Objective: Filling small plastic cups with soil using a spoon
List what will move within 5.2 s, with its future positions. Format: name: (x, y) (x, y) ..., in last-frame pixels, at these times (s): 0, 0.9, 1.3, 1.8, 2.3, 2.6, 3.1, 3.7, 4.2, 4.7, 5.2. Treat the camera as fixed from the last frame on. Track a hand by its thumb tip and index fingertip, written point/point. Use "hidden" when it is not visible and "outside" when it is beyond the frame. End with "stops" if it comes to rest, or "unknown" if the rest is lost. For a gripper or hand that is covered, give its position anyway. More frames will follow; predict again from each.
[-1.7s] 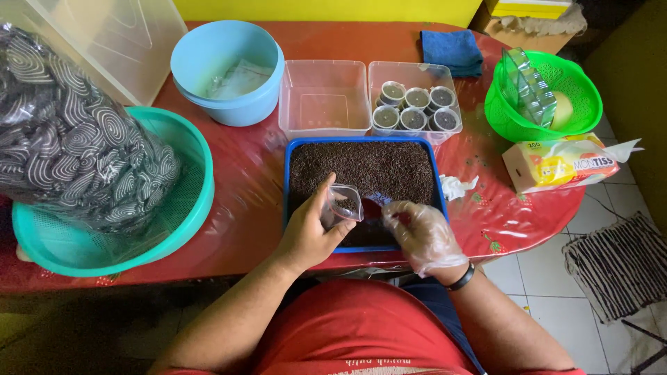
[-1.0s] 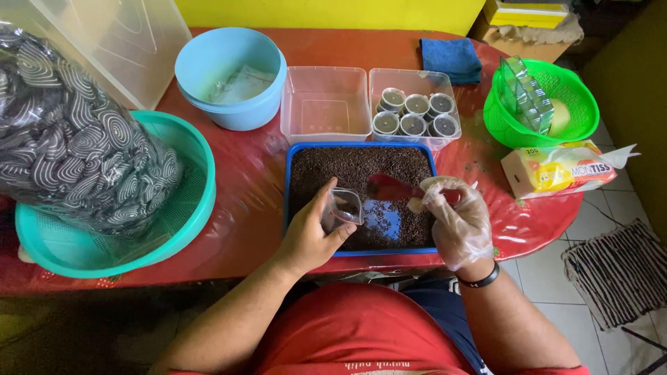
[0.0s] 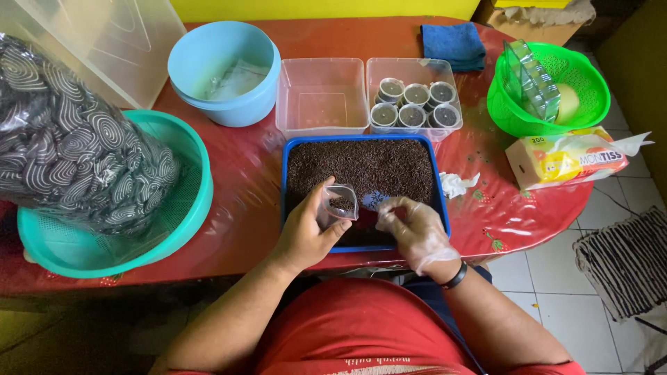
red plastic spoon: (374, 221) (401, 195) (375, 223) (399, 194) (404, 194) (399, 230) (398, 218) (400, 201) (384, 227) (396, 187) (382, 213)
right hand: (385, 218)/(378, 213) (417, 202)/(411, 201) (385, 234)/(381, 227) (425, 194)/(420, 191) (423, 201)/(419, 199) (412, 240)/(407, 231) (415, 212)/(412, 209) (410, 207)/(411, 199) (397, 224)/(391, 220) (423, 195)/(418, 197) (391, 217)/(388, 214)

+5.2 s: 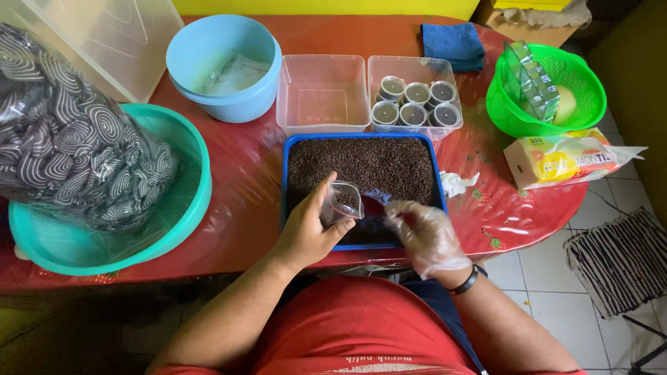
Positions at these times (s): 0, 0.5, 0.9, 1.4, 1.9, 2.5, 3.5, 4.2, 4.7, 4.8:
red plastic spoon: (382, 211) (392, 213) (392, 187) (397, 205) (383, 219) (403, 175) (402, 179) (373, 215) (406, 182) (401, 182)
left hand: (353, 221)/(334, 172) (353, 220)/(333, 172) (352, 219)/(334, 172) (354, 222)/(341, 188) (355, 219)/(340, 185) (358, 220)/(343, 185) (356, 217)/(340, 180) (355, 217)/(339, 179) (355, 217)/(341, 180) (358, 219)/(346, 182)
right hand: (391, 215)/(388, 213) (407, 207)/(405, 204) (420, 199)/(412, 195) (408, 210)/(404, 203) (393, 215)/(388, 209) (423, 185)/(415, 180) (423, 176)/(421, 173) (382, 221)/(375, 217) (432, 178)/(429, 173) (424, 184)/(416, 181)

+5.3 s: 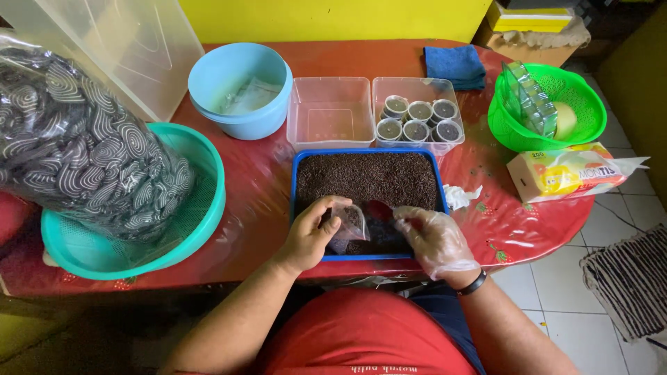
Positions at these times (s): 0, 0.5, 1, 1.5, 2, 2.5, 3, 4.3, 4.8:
red plastic spoon: (392, 216) (386, 217) (377, 208) (387, 216) (394, 215) (397, 212) (397, 211) (382, 215) (383, 216)
small clear plastic bag: (347, 225) (351, 220) (357, 221) (358, 188) (355, 91) (359, 126) (354, 129) stops
small clear plastic bag: hidden hidden hidden hidden hidden hidden hidden (267, 77) (261, 58)
left hand: (339, 217)/(346, 199) (344, 199)/(346, 197) (361, 221)/(355, 201) (350, 165)/(347, 167) (347, 72)/(347, 74) (360, 119)/(356, 109) (345, 106)/(341, 90) (249, 89)/(254, 90) (245, 54)/(244, 67)
right hand: (399, 220)/(395, 215) (394, 226)/(391, 213) (380, 208)/(381, 210) (393, 223)/(392, 217) (394, 226)/(395, 220) (397, 224)/(396, 217) (397, 223)/(396, 217) (396, 228)/(391, 222) (397, 226)/(392, 222)

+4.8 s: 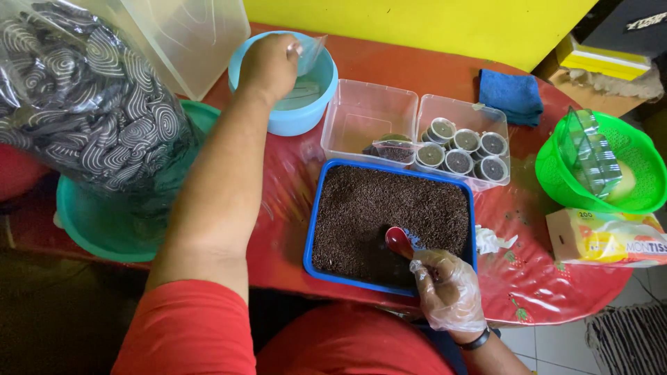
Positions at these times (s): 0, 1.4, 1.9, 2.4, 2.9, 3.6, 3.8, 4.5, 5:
red plastic spoon: (406, 250) hidden (419, 272) (423, 277) (437, 287) (437, 287) (437, 287) (415, 256) (409, 244)
small clear plastic bag: (310, 55) (398, 286) (408, 325) (412, 327) (399, 311) (397, 359) (397, 364) (344, 236) (355, 235)
left hand: (293, 48)/(290, 62) (398, 290)/(413, 252) (403, 305)/(418, 293) (409, 314)/(401, 317) (381, 304)/(404, 294) (401, 359)/(417, 322) outside/(422, 293) (346, 242)/(366, 200) (363, 249)/(368, 205)
right hand: (421, 266)/(416, 260) (421, 270)/(421, 278) (416, 299)/(426, 306) (430, 362)/(427, 259) (405, 326)/(401, 299) outside outside (415, 273)/(414, 262) (417, 254)/(416, 245)

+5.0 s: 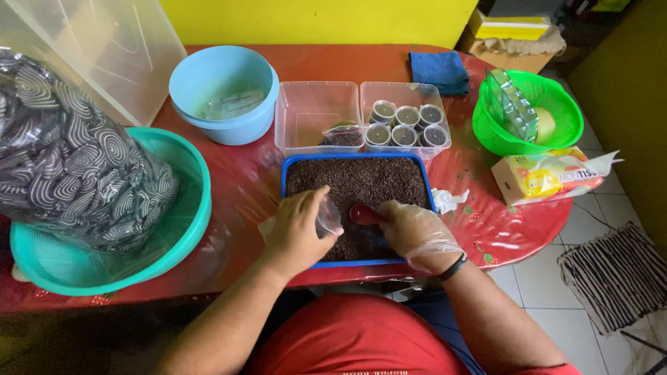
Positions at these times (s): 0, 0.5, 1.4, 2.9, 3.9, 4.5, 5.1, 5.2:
red plastic spoon: (375, 218) (369, 210) (378, 207) (374, 218) (379, 209) (378, 203) (384, 210) (387, 208)
small clear plastic bag: (323, 219) (329, 225) (327, 223) (331, 228) (330, 225) (333, 231) (331, 223) (332, 213)
left hand: (334, 231)/(329, 188) (346, 244)/(333, 189) (347, 244)/(331, 193) (350, 255)/(336, 195) (356, 253)/(334, 197) (349, 258)/(340, 208) (353, 244)/(333, 198) (354, 232)/(333, 190)
right hand: (384, 225)/(382, 217) (373, 208)/(370, 204) (389, 208)/(382, 208) (376, 208)/(373, 209) (388, 206)/(382, 205) (380, 201)/(377, 198) (393, 212)/(387, 214) (397, 209)/(392, 210)

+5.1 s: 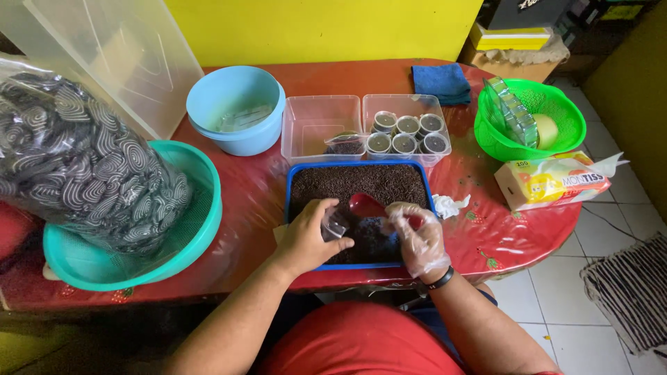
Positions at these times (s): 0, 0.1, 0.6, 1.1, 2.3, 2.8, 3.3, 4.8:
small clear plastic bag: (332, 225) (333, 215) (325, 196) (321, 221) (337, 223) stops
left hand: (354, 244)/(335, 201) (354, 232)/(334, 193) (339, 199)/(320, 163) (343, 238)/(321, 194) (356, 240)/(338, 198) stops
right hand: (390, 212)/(385, 215) (396, 211)/(392, 212) (382, 215)/(376, 215) (386, 212)/(379, 213) (400, 218)/(385, 212) (385, 201)/(381, 202) (394, 212)/(384, 215) (396, 199)/(392, 202)

